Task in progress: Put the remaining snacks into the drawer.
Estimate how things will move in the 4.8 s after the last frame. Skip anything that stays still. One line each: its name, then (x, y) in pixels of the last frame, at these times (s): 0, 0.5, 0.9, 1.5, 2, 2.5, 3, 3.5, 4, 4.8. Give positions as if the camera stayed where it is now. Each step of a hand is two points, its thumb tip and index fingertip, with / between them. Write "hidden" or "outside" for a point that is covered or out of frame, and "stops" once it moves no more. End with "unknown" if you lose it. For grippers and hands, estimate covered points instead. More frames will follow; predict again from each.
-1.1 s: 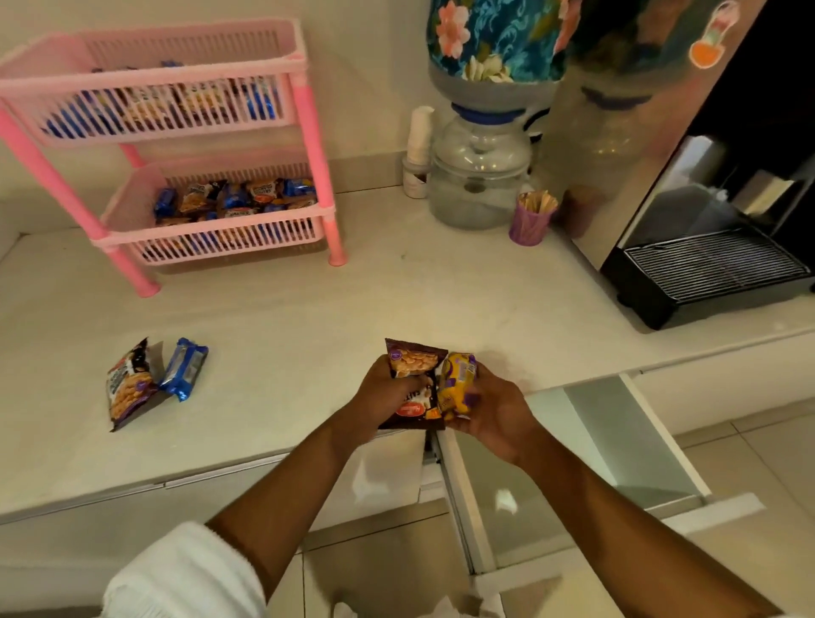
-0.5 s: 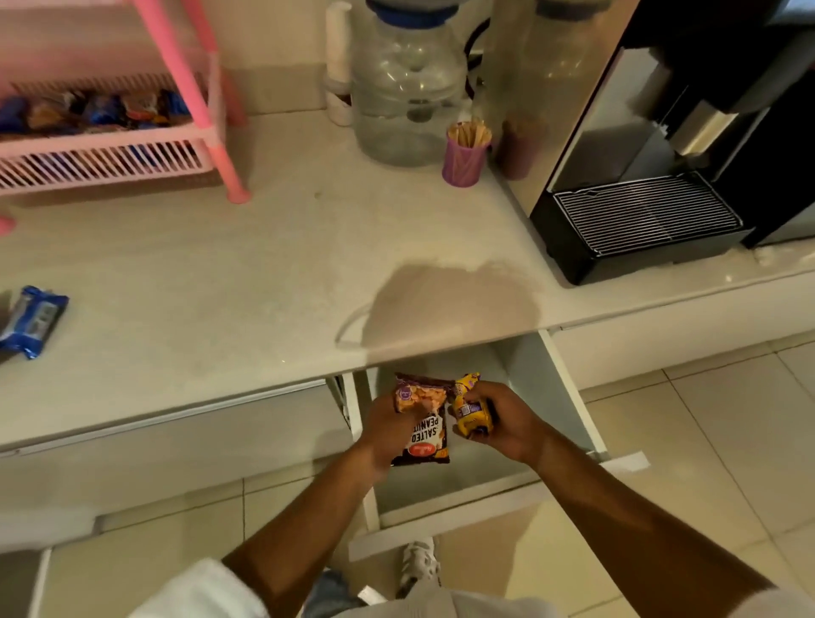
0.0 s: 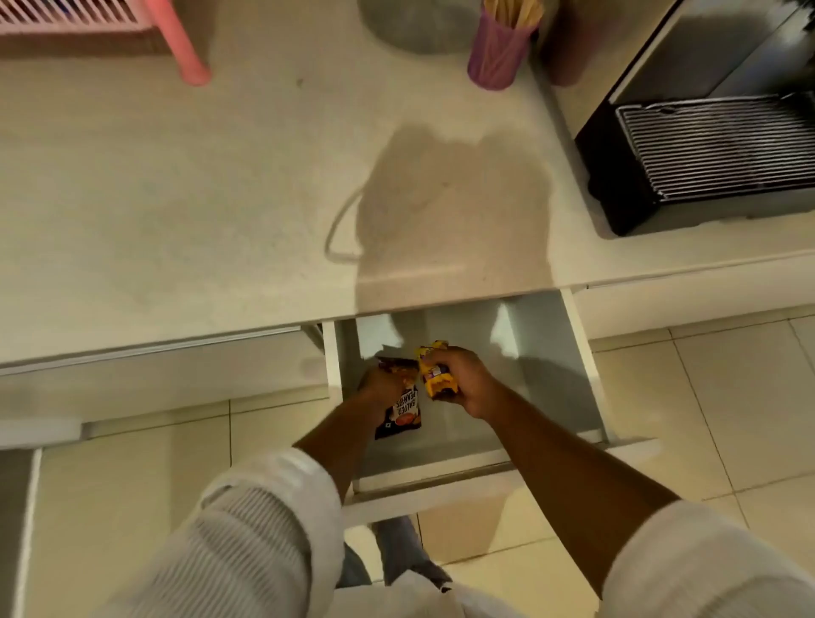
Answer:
salted peanuts packet: (400, 399) (385, 395) (382, 391) (388, 406) stops
yellow snack packet: (437, 371) (428, 401) (429, 401) (419, 397) stops
salted peanuts packet: outside outside outside outside outside outside outside outside outside (249, 308)
blue snack packet: outside outside outside outside outside outside outside outside outside (338, 296)
left hand: (410, 376)/(412, 384) (357, 368)/(363, 384) (415, 424)/(400, 376) (408, 396)/(401, 376) (323, 343)/(332, 342) (91, 297)/(116, 297) outside outside outside (273, 288)/(274, 271)
right hand: (423, 364)/(422, 363) (422, 398)/(426, 400) (431, 400)/(435, 401) (442, 393)/(450, 387) (421, 375)/(420, 381) (237, 291)/(226, 289) (2, 251)/outside outside outside (326, 289)/(324, 278)

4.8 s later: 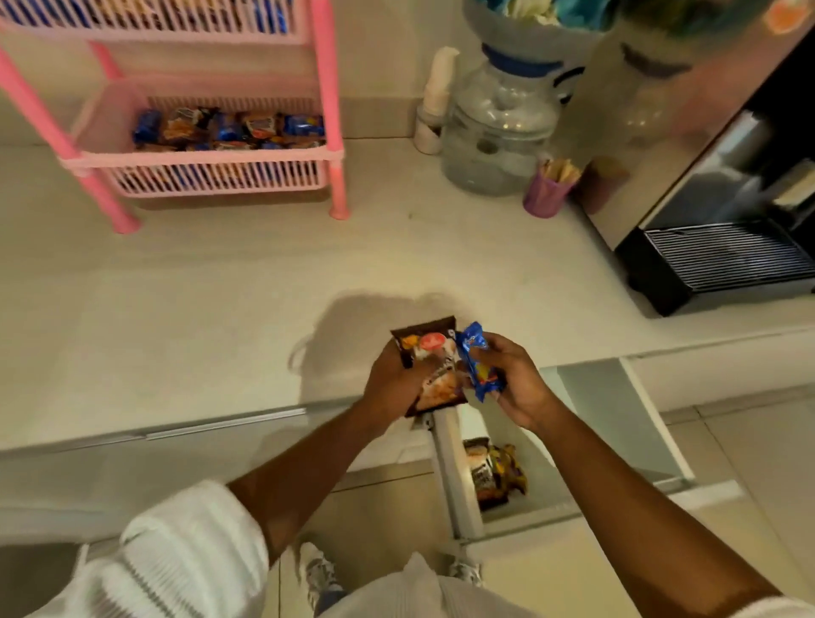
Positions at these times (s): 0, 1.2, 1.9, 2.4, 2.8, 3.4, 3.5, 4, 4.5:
salted peanuts packet: (430, 366) (555, 451) (550, 446) (586, 449) (586, 449) (586, 449) (586, 449) (586, 449) hidden
blue snack packet: (478, 359) (579, 451) (570, 444) (601, 435) (601, 435) (601, 435) (601, 435) hidden hidden
white drawer: (560, 449) (560, 449) (560, 449) (560, 449) (579, 452) (578, 440) (576, 436) (567, 418) (542, 392)
left hand: (444, 352)/(434, 342) (538, 454)/(518, 437) (533, 471)/(535, 437) (569, 463)/(564, 458) (601, 532)/(577, 508) (594, 527)/(574, 504) (588, 520)/(572, 497) (557, 449)/(531, 374) (499, 385)/(481, 341)
right hand: (469, 355)/(463, 347) (567, 456)/(572, 447) (566, 453)/(568, 433) (574, 463)/(570, 447) (610, 516)/(599, 494) (603, 519)/(600, 488) (601, 512)/(608, 485) (572, 444)/(581, 383) (555, 383)/(565, 354)

